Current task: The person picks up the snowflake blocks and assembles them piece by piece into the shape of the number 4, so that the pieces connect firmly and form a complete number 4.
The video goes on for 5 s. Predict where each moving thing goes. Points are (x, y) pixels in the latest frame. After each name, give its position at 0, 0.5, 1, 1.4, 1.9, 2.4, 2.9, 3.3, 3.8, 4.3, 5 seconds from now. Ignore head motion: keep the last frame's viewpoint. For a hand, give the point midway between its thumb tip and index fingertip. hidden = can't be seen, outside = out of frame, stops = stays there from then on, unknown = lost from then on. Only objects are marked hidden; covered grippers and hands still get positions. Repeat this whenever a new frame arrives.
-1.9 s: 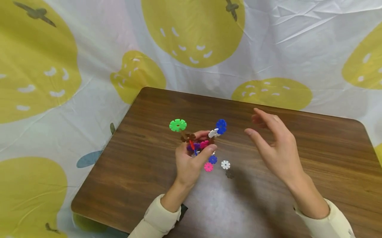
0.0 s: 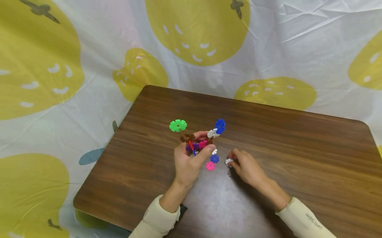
multicolored snowflake block assembly: (198, 142) (199, 142) (203, 144) (206, 146) (207, 148) (207, 147) (208, 147) (210, 149) (210, 149) (205, 148) (204, 148)
white snowflake block: (229, 162) (234, 149) (241, 136) (245, 127) (242, 126) (240, 125) (239, 125) (236, 124) (239, 123) (236, 126) (235, 125)
left hand: (212, 139) (214, 139) (217, 142) (220, 144) (222, 146) (222, 144) (222, 144) (224, 145) (227, 144) (221, 140) (221, 142)
right hand: (229, 159) (234, 146) (242, 133) (246, 124) (243, 124) (242, 124) (240, 124) (239, 124) (240, 122) (236, 125) (236, 125)

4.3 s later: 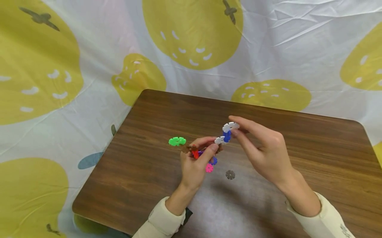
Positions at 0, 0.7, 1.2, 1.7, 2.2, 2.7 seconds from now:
multicolored snowflake block assembly: (202, 149) (201, 149) (201, 149) (192, 147) (187, 146) (185, 147)
white snowflake block: (230, 127) (229, 126) (228, 125) (220, 122) (214, 121) (212, 121)
left hand: (217, 141) (218, 143) (217, 142) (208, 139) (204, 138) (201, 138)
right hand: (231, 126) (231, 126) (229, 125) (239, 125) (228, 137) (217, 148)

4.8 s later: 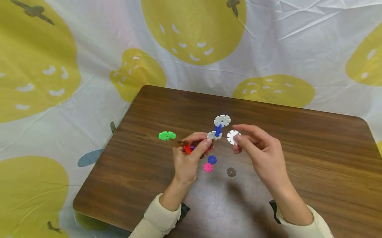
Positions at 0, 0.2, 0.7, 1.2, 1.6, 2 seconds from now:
white snowflake block: (234, 137) (230, 138) (227, 139) (226, 141) (221, 136) (220, 137)
right hand: (234, 132) (232, 133) (227, 135) (226, 136) (232, 132) (228, 149)

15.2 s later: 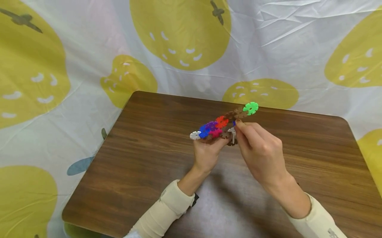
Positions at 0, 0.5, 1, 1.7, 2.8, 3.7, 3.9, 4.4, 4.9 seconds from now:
multicolored snowflake block assembly: (221, 126) (223, 126) (223, 124) (221, 124) (221, 124) (206, 119) (203, 119) (204, 120) (207, 120)
white snowflake block: (233, 137) (233, 138) (232, 136) (231, 135) (230, 136) (218, 132) (216, 132) (216, 133) (219, 133)
brown snowflake block: (232, 142) (231, 144) (230, 140) (230, 139) (229, 140) (218, 136) (216, 136) (217, 137) (219, 138)
blue snowflake block: (235, 123) (237, 124) (236, 122) (236, 123) (234, 122) (220, 118) (217, 118) (218, 119) (221, 120)
left hand: (227, 129) (228, 131) (226, 130) (225, 128) (225, 130) (214, 128) (211, 128) (212, 128) (215, 128)
right hand: (237, 125) (236, 127) (236, 124) (236, 124) (236, 129) (249, 124) (240, 135) (220, 156) (202, 165)

